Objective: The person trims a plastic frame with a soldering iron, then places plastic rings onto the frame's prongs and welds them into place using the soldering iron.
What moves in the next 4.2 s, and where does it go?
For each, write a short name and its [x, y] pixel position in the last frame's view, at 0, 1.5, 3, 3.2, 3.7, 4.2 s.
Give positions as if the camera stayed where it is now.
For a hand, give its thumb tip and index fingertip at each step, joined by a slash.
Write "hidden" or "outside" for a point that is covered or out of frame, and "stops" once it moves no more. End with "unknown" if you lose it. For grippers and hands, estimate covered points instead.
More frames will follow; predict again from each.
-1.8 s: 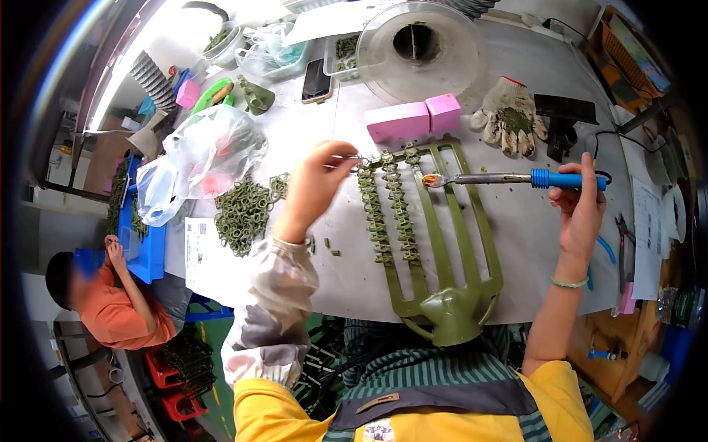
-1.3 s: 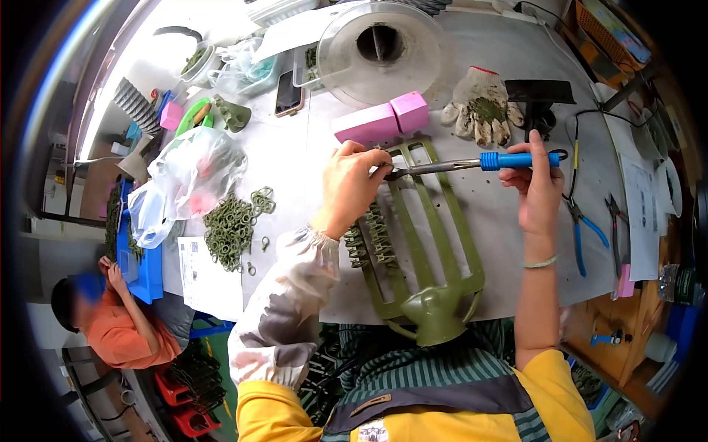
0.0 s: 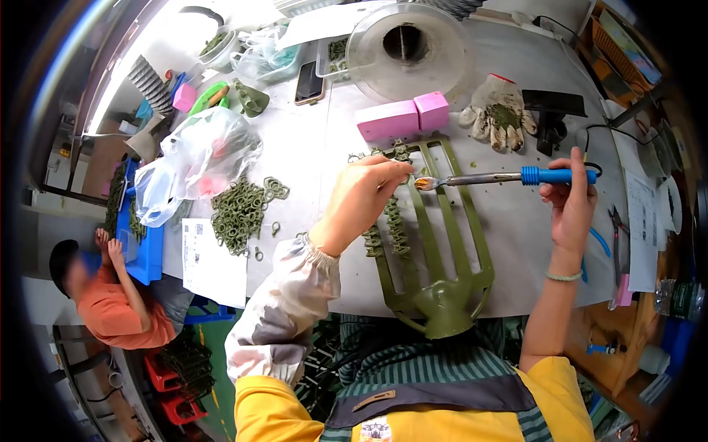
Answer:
blue-handled soldering iron: [506, 177] [509, 188] stops
green plastic ring: hidden [274, 182] [410, 174] stops
green plastic ring: hidden hidden hidden hidden [289, 176] [408, 187]
left hand: [403, 181]/[410, 170] [268, 182]/[273, 170] [408, 173]/[407, 163] [300, 162]/[305, 154] [289, 174]/[287, 159] [409, 192]/[412, 181]
right hand: [577, 152]/[554, 164] [587, 160]/[563, 172] [589, 161]/[566, 174] [593, 164]/[568, 177] [594, 167]/[569, 179] [583, 166]/[559, 179]

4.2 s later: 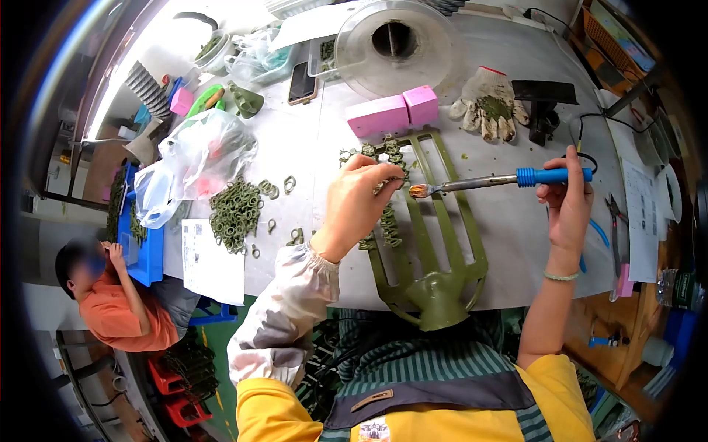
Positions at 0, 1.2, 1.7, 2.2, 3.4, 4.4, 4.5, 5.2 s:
blue-handled soldering iron: [501, 180] [508, 189] [507, 187] [498, 182] [513, 199] [503, 191] [500, 190] [512, 207]
green plastic ring: [289, 185] [293, 183] [406, 192] [413, 191] [405, 183] stops
green plastic ring: hidden hidden hidden hidden [282, 179] [414, 203] [413, 204] [409, 192]
left hand: [398, 184]/[401, 173] [292, 179]/[293, 172] [398, 194]/[405, 186] [412, 192]/[413, 185] [282, 179]/[283, 174] [411, 203]/[413, 193] [412, 203]/[415, 193] [310, 169]/[304, 163]
right hand: [573, 151]/[550, 166] [585, 156]/[561, 170] [579, 157]/[555, 171] [561, 152]/[539, 167] [592, 164]/[569, 179] [568, 160]/[546, 176] [565, 158]/[543, 174] [590, 168]/[566, 185]

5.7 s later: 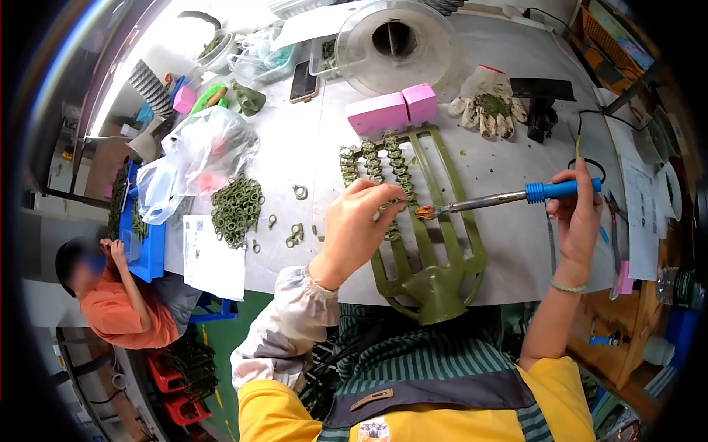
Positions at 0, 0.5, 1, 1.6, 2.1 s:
blue-handled soldering iron: [510, 198] [512, 197] [518, 205] [513, 204] [525, 201]
green plastic ring: [399, 204] [414, 205] [411, 195] stops
green plastic ring: [300, 191] [300, 191] [300, 193] [411, 214] [419, 213]
left hand: [396, 205]/[399, 194] [413, 206]/[416, 197] [297, 186]/[285, 186] [407, 218]/[411, 206] [419, 216]/[420, 208]

